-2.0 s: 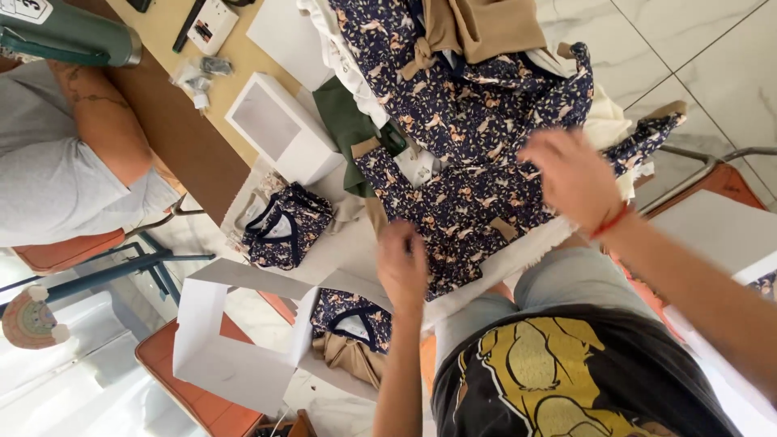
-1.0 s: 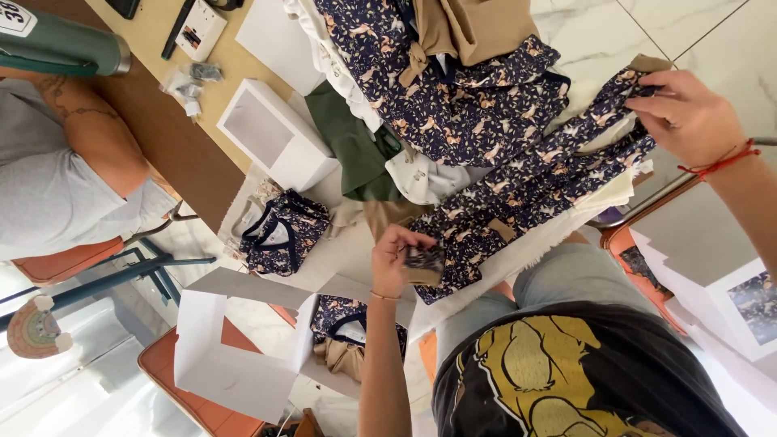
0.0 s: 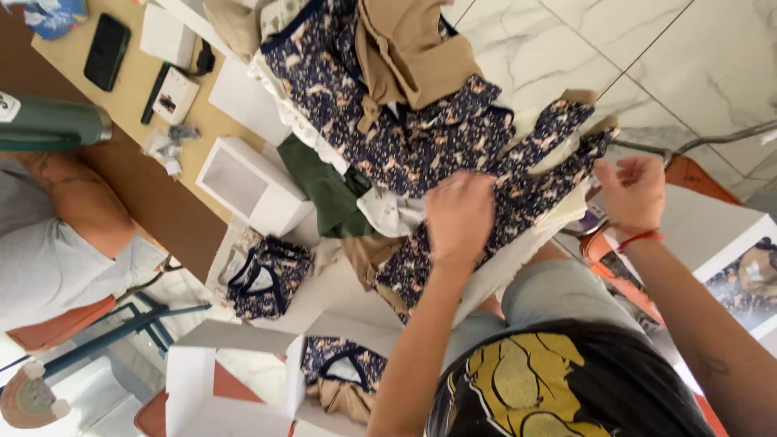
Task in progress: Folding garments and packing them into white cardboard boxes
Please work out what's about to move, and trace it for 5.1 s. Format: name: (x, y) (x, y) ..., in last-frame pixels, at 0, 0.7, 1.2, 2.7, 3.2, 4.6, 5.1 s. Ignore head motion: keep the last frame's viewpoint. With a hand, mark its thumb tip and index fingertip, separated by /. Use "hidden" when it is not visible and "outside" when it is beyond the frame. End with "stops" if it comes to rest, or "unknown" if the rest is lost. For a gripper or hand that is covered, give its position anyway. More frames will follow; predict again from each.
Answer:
navy printed footed romper with tan collar: (510, 204) (482, 221) (457, 237) (486, 256) (328, 421) (311, 413) (316, 434)
white cardboard box with window lid: (291, 382) (291, 382) (291, 382) (291, 382) (293, 387) (276, 411) (278, 409)
left hand: (490, 187)/(494, 187) (428, 204)/(467, 199) (400, 270)/(382, 267) (455, 262)/(449, 261) outside (351, 413)/(305, 418) outside
right hand: (602, 162)/(623, 166) (495, 250)/(487, 252) (436, 266)/(415, 248) (501, 248)/(498, 243) (334, 395)/(337, 372) outside/(298, 411) (253, 393)/(238, 333)

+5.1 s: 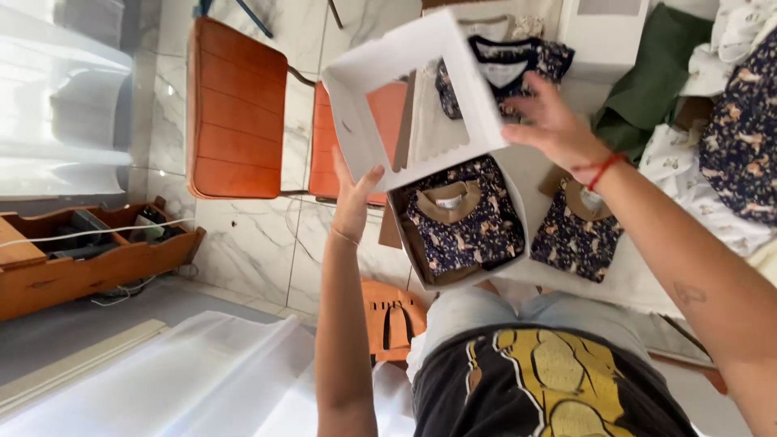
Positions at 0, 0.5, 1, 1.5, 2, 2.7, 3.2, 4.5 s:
navy printed footed romper with tan collar: (461, 225) (454, 211) (459, 229) (460, 224) (449, 228) (459, 235) stops
white cardboard box with window lid: (439, 170) (471, 233) (462, 234) (462, 233) (455, 235) (461, 233) stops
left hand: (380, 165)/(333, 145) (382, 287)/(382, 226) (404, 274)/(398, 248) (406, 285)/(376, 269) (379, 287)/(384, 267) (426, 279)/(409, 262) (433, 269)/(407, 247) (414, 229)/(401, 208)
right hand: (503, 133)/(526, 76) (517, 273)/(535, 178) (526, 279)/(517, 258) (525, 266)/(504, 267) (516, 283)/(505, 269) (508, 289)/(517, 242) (510, 214)/(509, 193) (513, 251)/(531, 297)

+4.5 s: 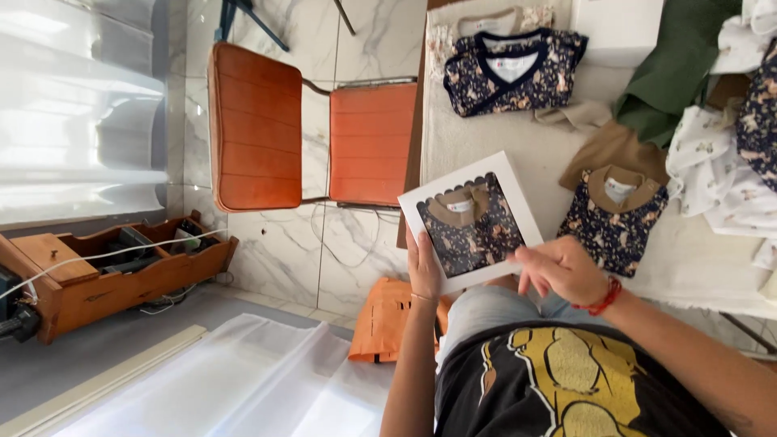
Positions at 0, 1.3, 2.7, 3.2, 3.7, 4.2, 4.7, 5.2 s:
navy printed footed romper with tan collar: (470, 228) outside hidden hidden hidden hidden hidden hidden
white cardboard box with window lid: (471, 226) outside hidden hidden hidden hidden hidden hidden
white cardboard box with window lid: hidden outside outside outside (679, 48) (490, 214) (475, 205) (478, 224)
left hand: (422, 232)/(409, 211) outside (725, 45)/(718, 35) outside (630, 175)/(568, 81) (499, 257)/(433, 208) (476, 244)/(400, 176) (415, 241)/(401, 146)
right hand: (520, 248)/(544, 294) outside outside outside outside (523, 240)/(575, 162) (514, 257)/(578, 180) (597, 166)/(578, 153)

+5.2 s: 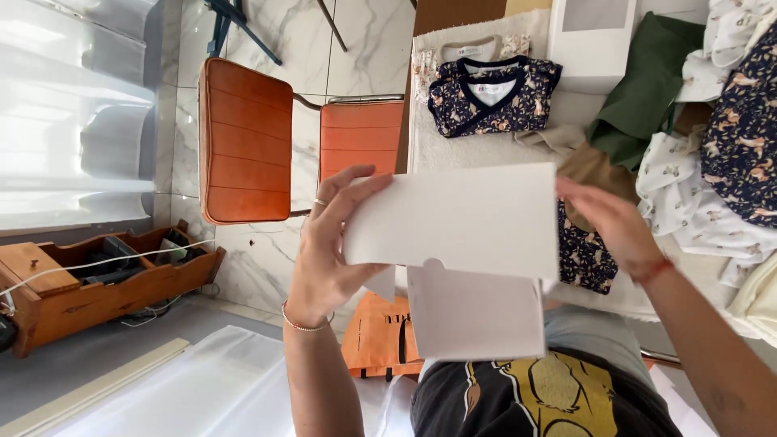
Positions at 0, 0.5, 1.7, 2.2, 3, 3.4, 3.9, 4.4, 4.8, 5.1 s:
white cardboard box with window lid: (461, 249) (474, 248) (501, 159) (494, 164) stops
navy printed blanket with dark trim: (743, 140) (743, 140) (743, 140) outside outside (762, 189) outside outside (713, 246) (708, 227)
left hand: (397, 269)/(388, 179) (410, 116)/(407, 145) (473, 203)/(438, 171) outside outside outside outside outside (686, 269)/(674, 256) (659, 191)/(632, 182)
right hand: (574, 199)/(557, 186) (504, 180)/(479, 226) outside outside outside outside outside outside outside outside

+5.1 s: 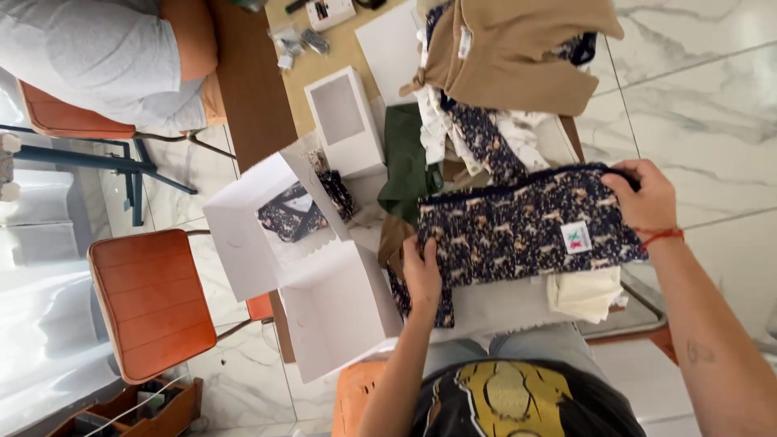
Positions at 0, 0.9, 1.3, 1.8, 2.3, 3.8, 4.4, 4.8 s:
white cardboard box with window lid: (306, 265) (306, 265) (306, 265) (306, 265) (306, 265) (306, 265) (306, 265) (279, 296)
navy printed blanket with dark trim: (528, 228) (524, 239) (459, 243) (452, 329) (373, 350) (338, 334) (328, 336) (318, 324)
left hand: (429, 241)/(420, 236) (512, 265)/(504, 254) (427, 290)/(407, 248) (404, 380)/(381, 333) (315, 377)/(309, 322) (326, 377)/(315, 327) (288, 347)/(269, 347) (265, 334)/(262, 325)
right hand: (608, 175)/(615, 171) (540, 214)/(541, 188) (542, 273)/(538, 194) (499, 383)/(510, 333) (398, 351)/(408, 296) (359, 352)/(342, 298) (394, 313)/(397, 315) (328, 222)/(345, 199)

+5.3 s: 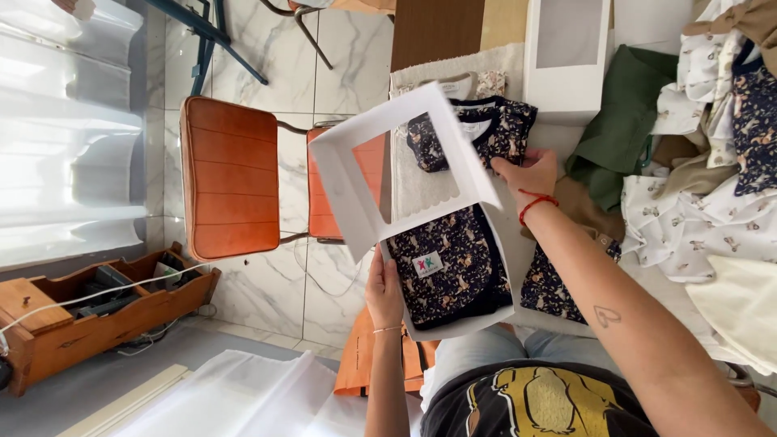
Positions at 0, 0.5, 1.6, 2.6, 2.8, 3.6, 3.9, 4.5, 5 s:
folded navy wrap bodysuit with dark collar: (476, 134) (650, 154) (444, 270) (470, 270) stops
tan knotted baby hat: (583, 206) (583, 206) (583, 206) (609, 205) (709, 209) (563, 325) (437, 298) (420, 266) (469, 271)
left hand: (387, 261)/(376, 243) (396, 291)/(386, 282) (428, 321)/(422, 264) (586, 209)/(567, 211) (666, 238)/(631, 234) (530, 347)/(517, 339) (428, 325)/(422, 340) (470, 265)/(430, 230) (621, 278)/(638, 243)
right hand: (493, 159)/(528, 155) (660, 169)/(699, 156) (438, 263)/(438, 225) (750, 245)/(745, 223) (734, 255)/(739, 227) (592, 313)/(591, 304) (408, 268)/(402, 253) (626, 261)/(615, 251) (664, 160)/(672, 155)

